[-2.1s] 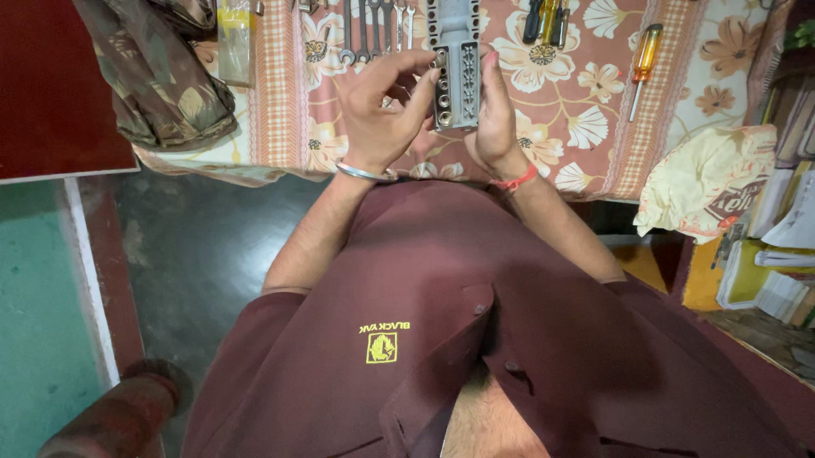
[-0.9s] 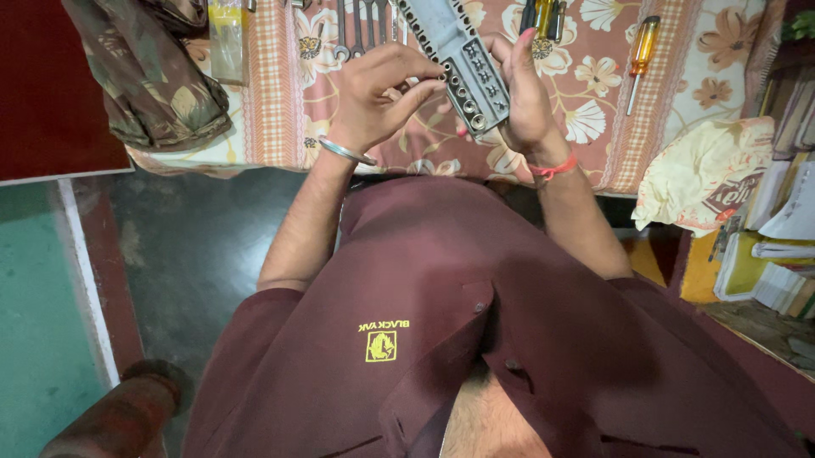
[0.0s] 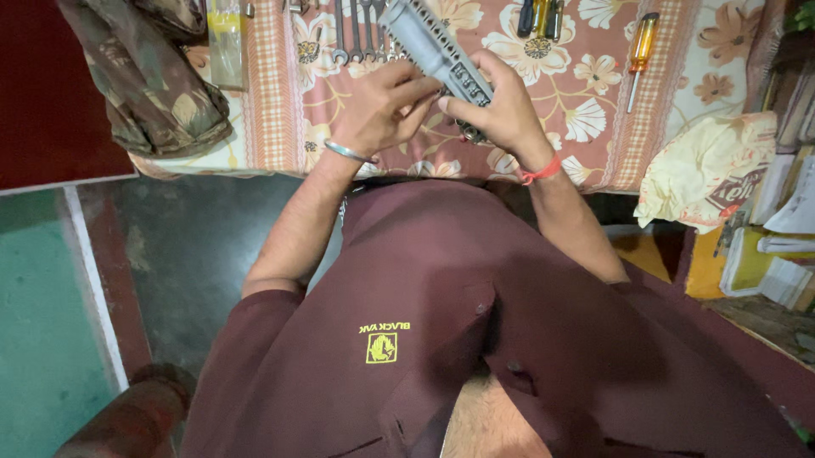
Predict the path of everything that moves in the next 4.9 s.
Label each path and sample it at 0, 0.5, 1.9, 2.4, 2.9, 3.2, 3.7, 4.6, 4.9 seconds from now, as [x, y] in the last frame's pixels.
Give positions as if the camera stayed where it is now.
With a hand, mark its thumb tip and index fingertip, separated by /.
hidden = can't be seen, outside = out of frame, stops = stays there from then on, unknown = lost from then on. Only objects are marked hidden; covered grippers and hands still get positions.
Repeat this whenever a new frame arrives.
grey socket set case: [439, 61] [452, 70] [466, 57] [484, 43] [481, 49] [510, 46] [507, 43] [508, 38] [507, 33]
left hand: [432, 99]/[436, 84] [423, 86]/[422, 73] [450, 95]/[468, 80] [455, 67]/[445, 31] [470, 66]/[477, 66] [437, 53]/[444, 39] [400, 43]/[411, 51] [437, 76]/[435, 68] [429, 114]/[419, 106]
right hand: [442, 102]/[456, 77] [456, 109]/[471, 82] [467, 98]/[475, 75] [485, 76]/[489, 59] [503, 65]/[485, 66] [533, 61]/[507, 60] [534, 54]/[505, 56] [544, 37]/[489, 41] [551, 37]/[487, 36]

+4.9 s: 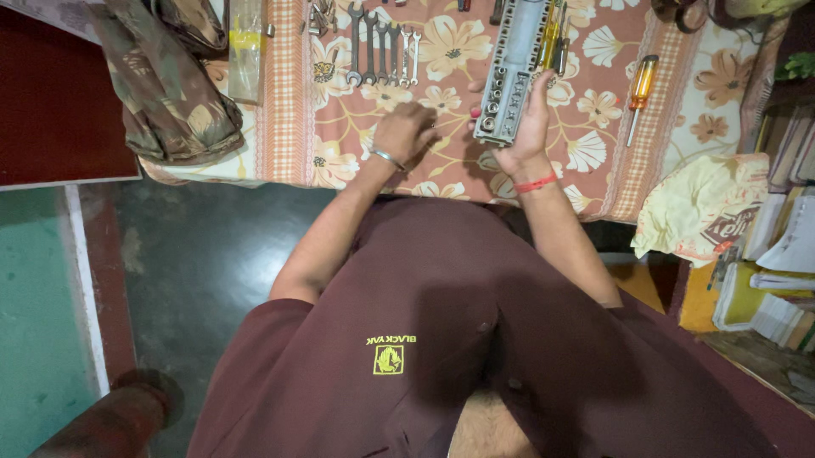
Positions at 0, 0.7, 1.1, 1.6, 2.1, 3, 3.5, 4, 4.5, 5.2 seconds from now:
grey socket set case: [513, 66] [511, 64] [512, 57] [514, 69] [513, 80] [516, 80] [512, 77] [516, 79] [509, 80] [511, 84]
large chrome socket: hidden [324, 34] [426, 58] [480, 128] [489, 140] [489, 138] hidden hidden hidden [519, 102]
left hand: [436, 136]/[427, 128] [332, 23]/[333, 13] [430, 71]/[426, 46] [483, 136]/[478, 117] [488, 147]/[482, 131] [480, 146]/[487, 124] [478, 150]/[495, 135] [492, 154]/[500, 118] [490, 151]/[493, 134] [513, 111]/[514, 91]
right hand: [554, 71]/[494, 68] [556, 66]/[492, 70] [563, 62]/[492, 54] [566, 71]/[500, 52] [569, 86]/[494, 71] [569, 87]/[501, 67] [560, 88]/[497, 66] [567, 87]/[497, 72] [561, 89]/[495, 76] [554, 90]/[502, 66]

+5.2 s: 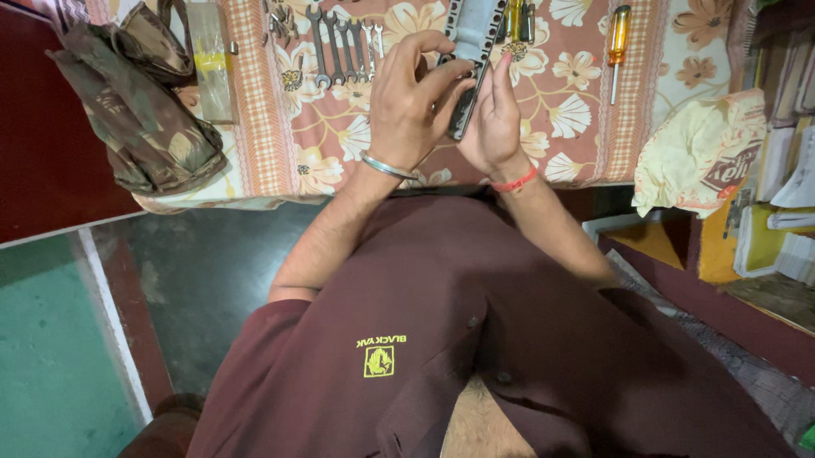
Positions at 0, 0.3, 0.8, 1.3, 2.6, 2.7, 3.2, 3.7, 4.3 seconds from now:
left hand: [469, 85]/[464, 63] [470, 84]/[465, 63] [464, 85]/[463, 66] [464, 90]/[472, 68] [469, 85]/[472, 63] [473, 86]/[471, 64] [471, 87]/[464, 73] [472, 92]/[468, 76] [468, 96]/[462, 82]
right hand: [511, 56]/[454, 41] [511, 62]/[456, 46] [505, 64]/[451, 49] [508, 63]/[450, 55] [502, 67]/[454, 60] [502, 61]/[454, 52] [516, 65]/[454, 48] [517, 69]/[455, 54] [514, 73]/[459, 53]

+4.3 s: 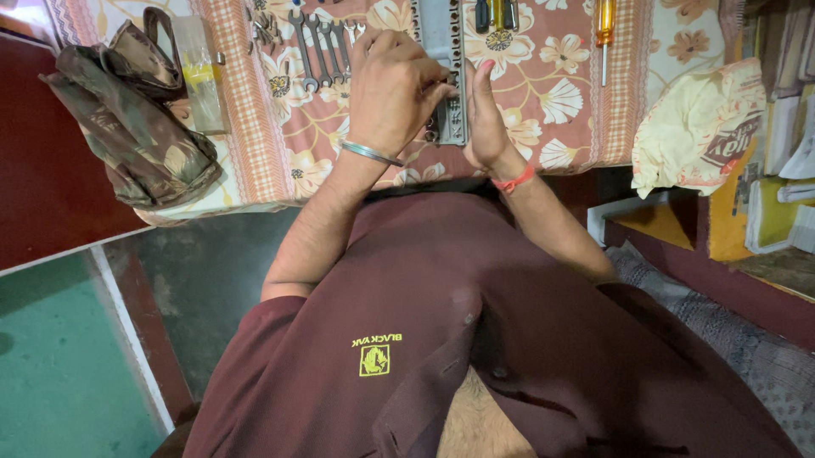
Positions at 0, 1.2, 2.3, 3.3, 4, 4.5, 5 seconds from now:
grey socket set case: [439, 61] [457, 63] [457, 62] [446, 58] [448, 65] [443, 71] [443, 69]
large chrome socket: [451, 79] [470, 72] [469, 71] [458, 64] [463, 68] [457, 74] [456, 71]
medium chrome socket: hidden hidden hidden [413, 87] [419, 91] [442, 92] [426, 81]
left hand: [449, 91]/[441, 78] [401, 115]/[399, 106] [258, 34]/[248, 33] [415, 96]/[409, 74] [422, 97]/[413, 77] [446, 102]/[435, 84] [430, 87]/[419, 71]
right hand: [493, 65]/[438, 49] [482, 63]/[443, 71] [502, 57]/[447, 62] [498, 53]/[438, 51] [511, 52]/[438, 57] [505, 60]/[436, 47] [506, 58]/[432, 52]

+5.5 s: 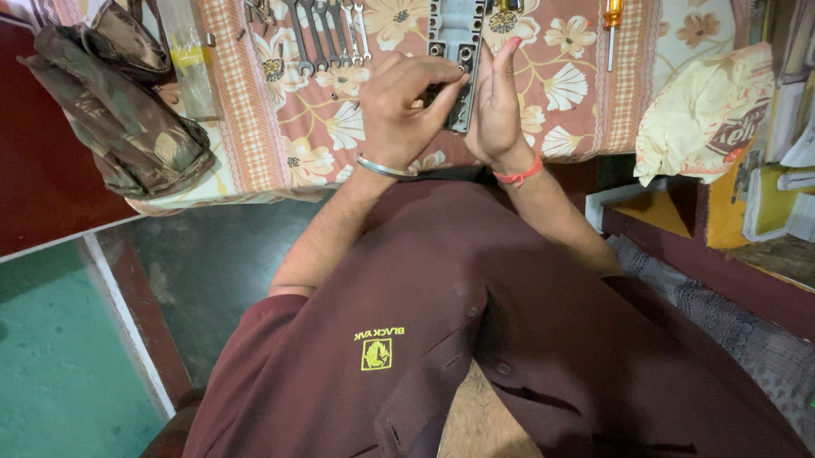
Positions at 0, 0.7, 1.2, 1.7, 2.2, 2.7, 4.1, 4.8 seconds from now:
grey socket set case: [452, 48] [462, 46] [460, 39] [442, 32] [441, 31] [436, 28] [429, 45] [440, 47]
large chrome socket: [466, 53] [476, 48] [476, 42] [457, 34] [456, 32] [451, 30] [444, 42] [452, 47]
medium chrome socket: [465, 69] [471, 63] [474, 59] [457, 49] [456, 48] [452, 45] [445, 59] [451, 63]
small chrome socket: [210, 39] [210, 39] [210, 39] [210, 39] [210, 39] hidden [416, 61] [422, 61]
left hand: [462, 79]/[452, 71] [444, 82]/[432, 67] [262, 66]/[254, 58] [281, 67]/[273, 66] [276, 76]/[270, 72] [204, 29]/[202, 24] [415, 74]/[407, 48] [429, 79]/[419, 56]
right hand: [520, 44]/[450, 24] [479, 67]/[457, 37] [525, 37]/[449, 28] [504, 19]/[430, 23] [500, 18]/[429, 24] [491, 16]/[425, 25] [490, 26]/[418, 28] [502, 38]/[439, 18]

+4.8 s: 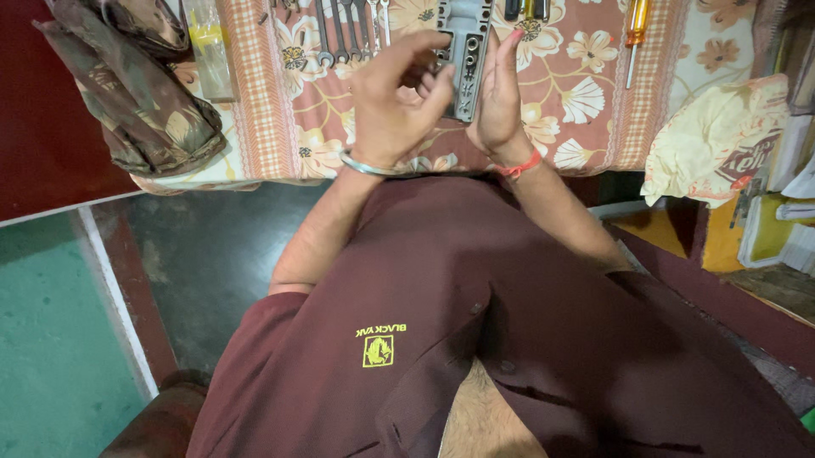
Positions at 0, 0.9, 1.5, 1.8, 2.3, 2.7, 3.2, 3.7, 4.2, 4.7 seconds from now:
grey socket set case: [460, 42] [469, 36] [477, 32] [504, 40] [502, 37] [487, 31] [487, 35] [485, 38] [485, 35] [479, 41]
large chrome socket: [472, 43] [479, 38] [504, 42] [517, 43] [520, 35] [500, 33] [492, 42] [487, 48] [500, 39] [496, 43]
medium chrome socket: [470, 60] hidden hidden [511, 59] [513, 52] [497, 50] [496, 52] [495, 53] [495, 54] hidden
small chrome socket: [443, 53] [471, 57] [444, 42] [431, 35] hidden hidden hidden hidden hidden [417, 96]
left hand: [448, 73]/[439, 48] [476, 65]/[467, 49] [465, 63]/[461, 47] [428, 44]/[422, 34] [412, 77]/[408, 66] [457, 70]/[450, 45] [488, 68]/[475, 49] [493, 70]/[474, 60] [445, 72]/[436, 58] [365, 69]/[367, 73]
right hand: [524, 38]/[461, 13] [530, 37]/[476, 2] [511, 50]/[485, 41] [549, 37]/[486, 39] [561, 28]/[485, 29] [551, 31]/[475, 24] [542, 48]/[495, 9] [537, 56]/[497, 16] [533, 40]/[472, 32] [503, 51]/[470, 33]

